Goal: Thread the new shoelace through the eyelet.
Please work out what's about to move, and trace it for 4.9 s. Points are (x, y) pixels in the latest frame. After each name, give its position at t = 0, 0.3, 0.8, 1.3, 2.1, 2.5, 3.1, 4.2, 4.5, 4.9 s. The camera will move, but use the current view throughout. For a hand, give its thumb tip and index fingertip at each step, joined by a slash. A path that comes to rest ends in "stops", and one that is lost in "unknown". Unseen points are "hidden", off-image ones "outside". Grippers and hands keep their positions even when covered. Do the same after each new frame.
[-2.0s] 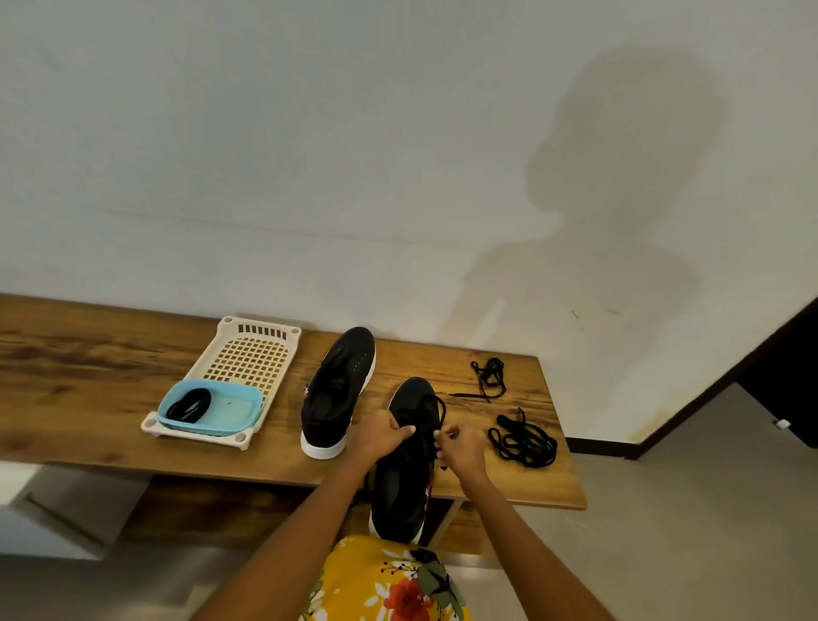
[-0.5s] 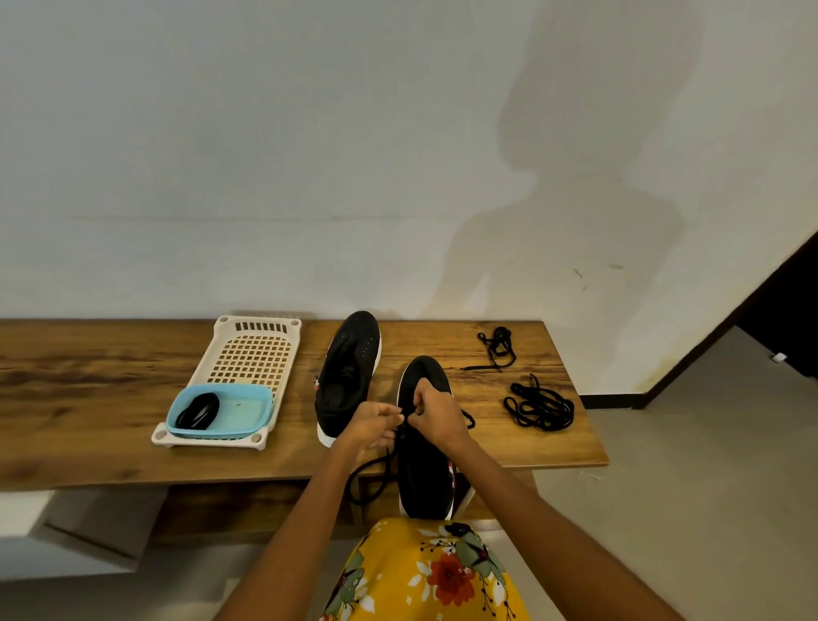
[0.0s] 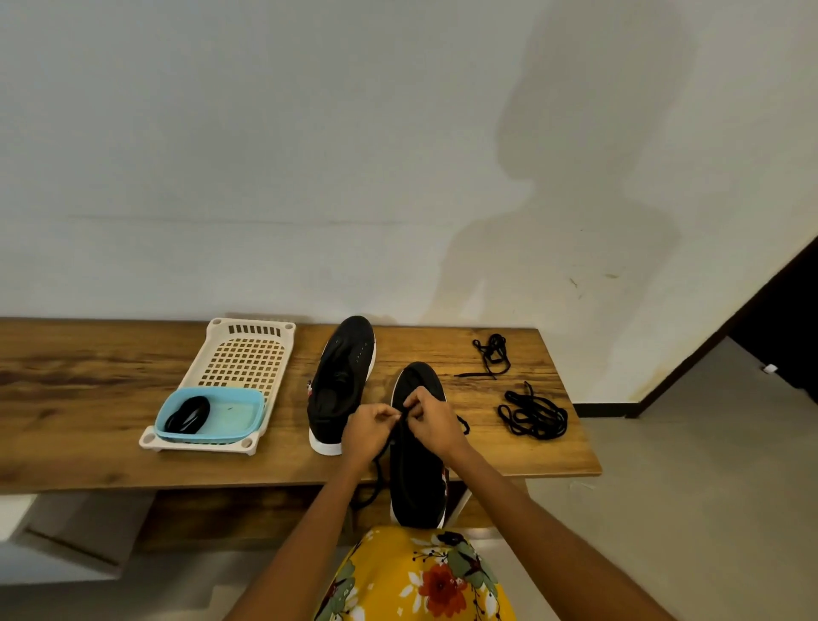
black shoelace: (403, 414) (401, 381) (412, 324) (412, 372) (434, 427) (439, 431) (441, 430) (487, 388) (433, 432) (422, 427)
left hand: (395, 415)/(400, 416) (391, 368)/(397, 365) (389, 342)/(402, 347) (392, 357)/(407, 347) (431, 425)/(434, 428) (429, 428)/(430, 434) (432, 427)/(434, 432) (383, 424)/(391, 414) (404, 435)/(401, 425) (385, 427)/(388, 434)
right hand: (410, 418)/(405, 405) (396, 388)/(406, 402) (458, 245)/(450, 252) (417, 351)/(423, 345) (443, 432)/(438, 425) (444, 435)/(431, 435) (443, 434)/(432, 442) (599, 279)/(597, 277) (472, 395)/(467, 409) (455, 421)/(453, 436)

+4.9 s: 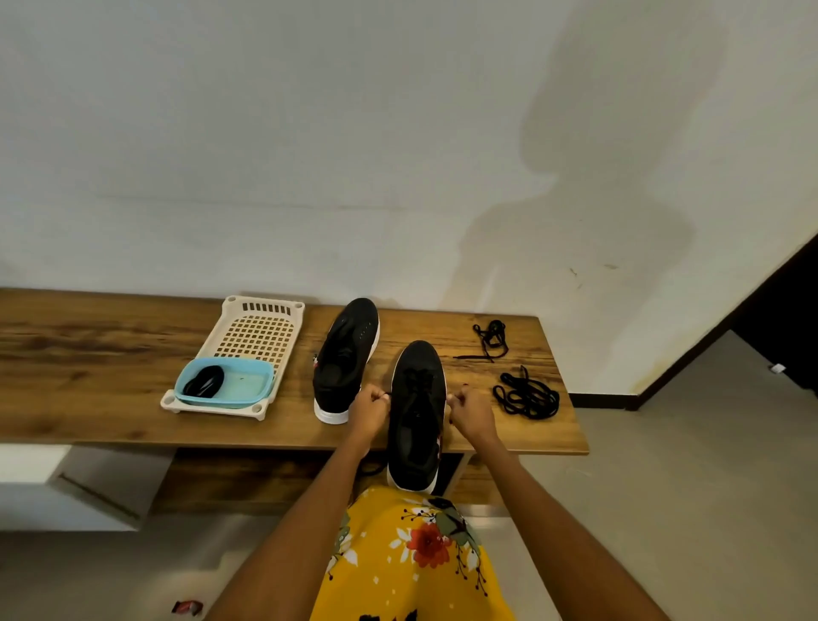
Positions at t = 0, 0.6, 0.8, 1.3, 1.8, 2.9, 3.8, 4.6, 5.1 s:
black shoelace: (418, 399) (419, 390) (418, 383) (418, 383) (417, 381) (419, 382) (419, 384) (418, 386) (418, 391)
left hand: (383, 398)/(386, 404) (387, 385)/(395, 384) (402, 378)/(407, 373) (398, 379)/(401, 379) (401, 381)/(404, 372) (402, 378)/(404, 371) (405, 381)/(402, 383) (403, 386)/(402, 382) (407, 395)/(411, 384)
right hand: (449, 395)/(447, 409) (450, 384)/(444, 389) (438, 381)/(433, 375) (434, 383)/(432, 374) (437, 370)/(438, 374) (438, 380)/(440, 385) (438, 386)/(435, 393) (438, 388)/(438, 390) (424, 399)/(421, 397)

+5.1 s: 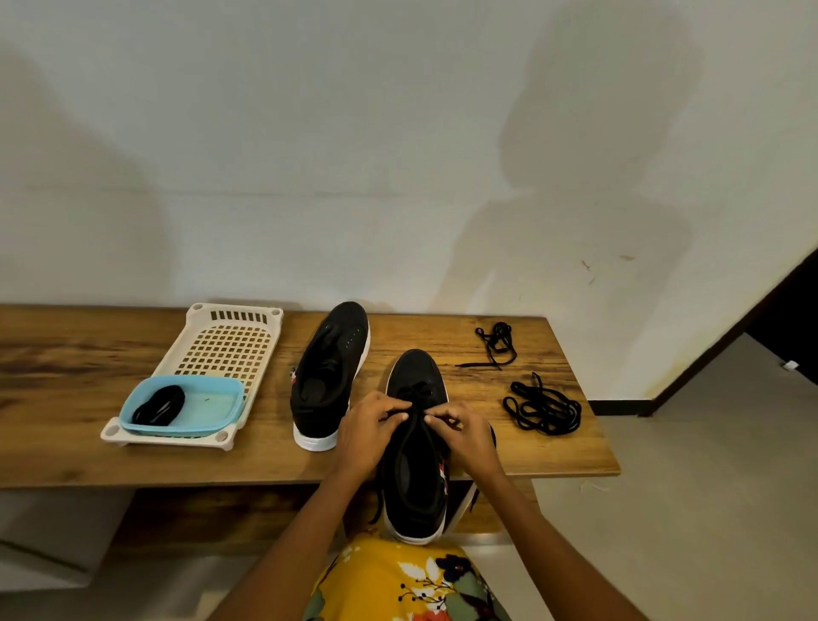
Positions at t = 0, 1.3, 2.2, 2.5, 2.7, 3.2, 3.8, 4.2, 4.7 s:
black shoelace: (418, 408) (414, 416) (440, 358) (444, 296) (433, 279) (425, 376) (450, 326) (451, 324) (446, 379)
left hand: (404, 413)/(409, 400) (394, 432)/(395, 427) (450, 330)/(447, 324) (461, 260)/(466, 274) (447, 238)/(456, 255) (427, 240)/(427, 231) (448, 229)/(469, 281) (445, 310)/(466, 304) (318, 324)/(338, 321)
right hand: (426, 418)/(422, 415) (430, 422)/(432, 433) (457, 266)/(435, 296) (536, 156)/(469, 176) (509, 271)/(500, 253) (485, 274)/(466, 290) (455, 324)/(462, 344) (464, 304)/(461, 301) (574, 360)/(556, 362)

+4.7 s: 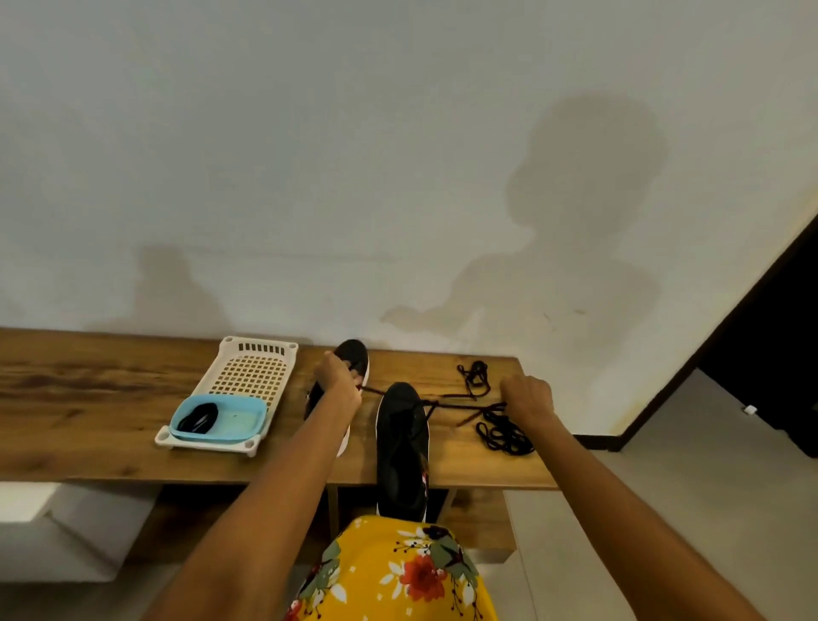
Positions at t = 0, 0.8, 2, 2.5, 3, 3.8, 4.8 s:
black shoelace: (426, 403) (403, 441) (406, 437) (407, 438) (407, 438) (397, 421) (404, 416)
left hand: (334, 359)/(348, 357) (391, 444)/(387, 451) (402, 436)/(398, 428) (400, 436)/(397, 432) (396, 438)/(395, 434) (393, 394)/(394, 417) (400, 429)/(399, 426)
right hand: (519, 392)/(508, 393) (420, 467)/(418, 459) (410, 440)/(409, 441) (414, 441)/(411, 443) (417, 437)/(424, 468) (396, 427)/(393, 430) (430, 398)/(432, 409)

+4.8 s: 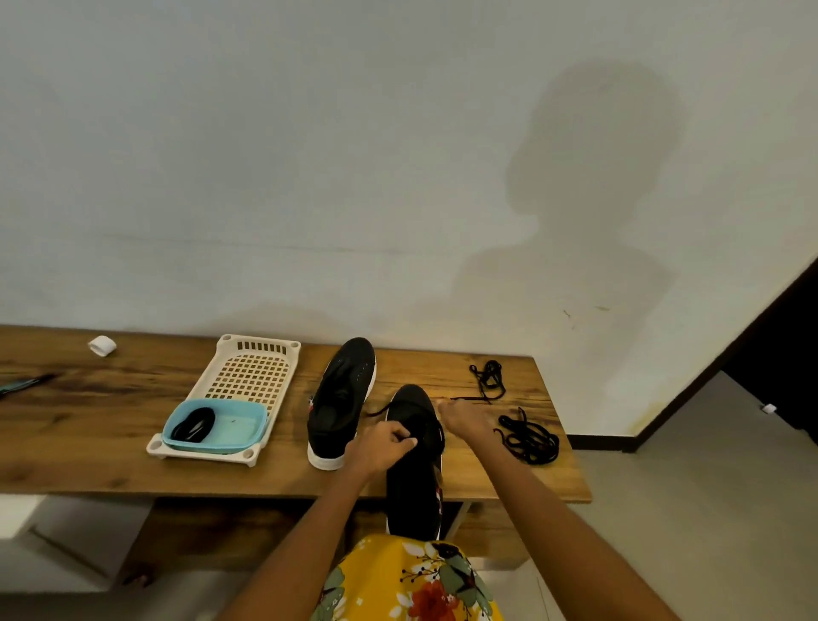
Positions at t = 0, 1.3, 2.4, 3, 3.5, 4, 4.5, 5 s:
black shoelace: (417, 425) (416, 423) (415, 429) (407, 429) (422, 443) (423, 453) (419, 447) (425, 443)
left hand: (413, 439)/(411, 435) (416, 393)/(419, 415) (408, 405)/(419, 430) (391, 411)/(388, 420) (385, 449)/(370, 462) (394, 445)/(395, 408) (416, 449)/(410, 443) (413, 447)/(417, 445)
right hand: (445, 405)/(447, 416) (408, 433)/(411, 441) (419, 433)/(417, 427) (428, 436)/(419, 431) (477, 436)/(476, 437) (477, 442)/(477, 437) (418, 454)/(424, 455) (445, 417)/(443, 437)

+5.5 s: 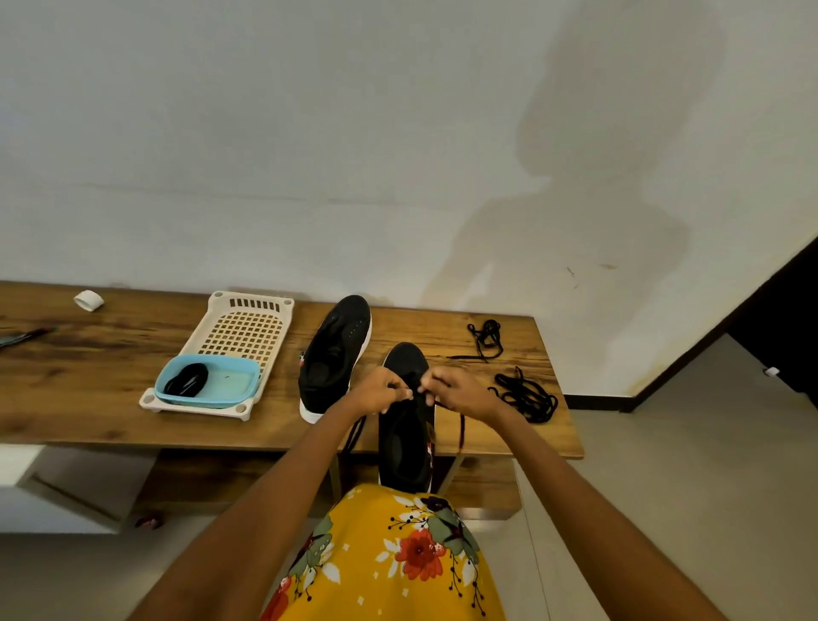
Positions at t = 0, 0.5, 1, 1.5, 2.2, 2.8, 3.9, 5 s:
black shoelace: (415, 392) (411, 399) (414, 388) (416, 390) (418, 397) (421, 403) (424, 413) (410, 397)
right hand: (424, 378)/(421, 393) (415, 400)/(417, 399) (428, 371)/(416, 371) (424, 384)/(416, 385) (424, 400)/(421, 407) (436, 394)/(428, 405) (419, 429)/(429, 426) (412, 399)/(412, 395)

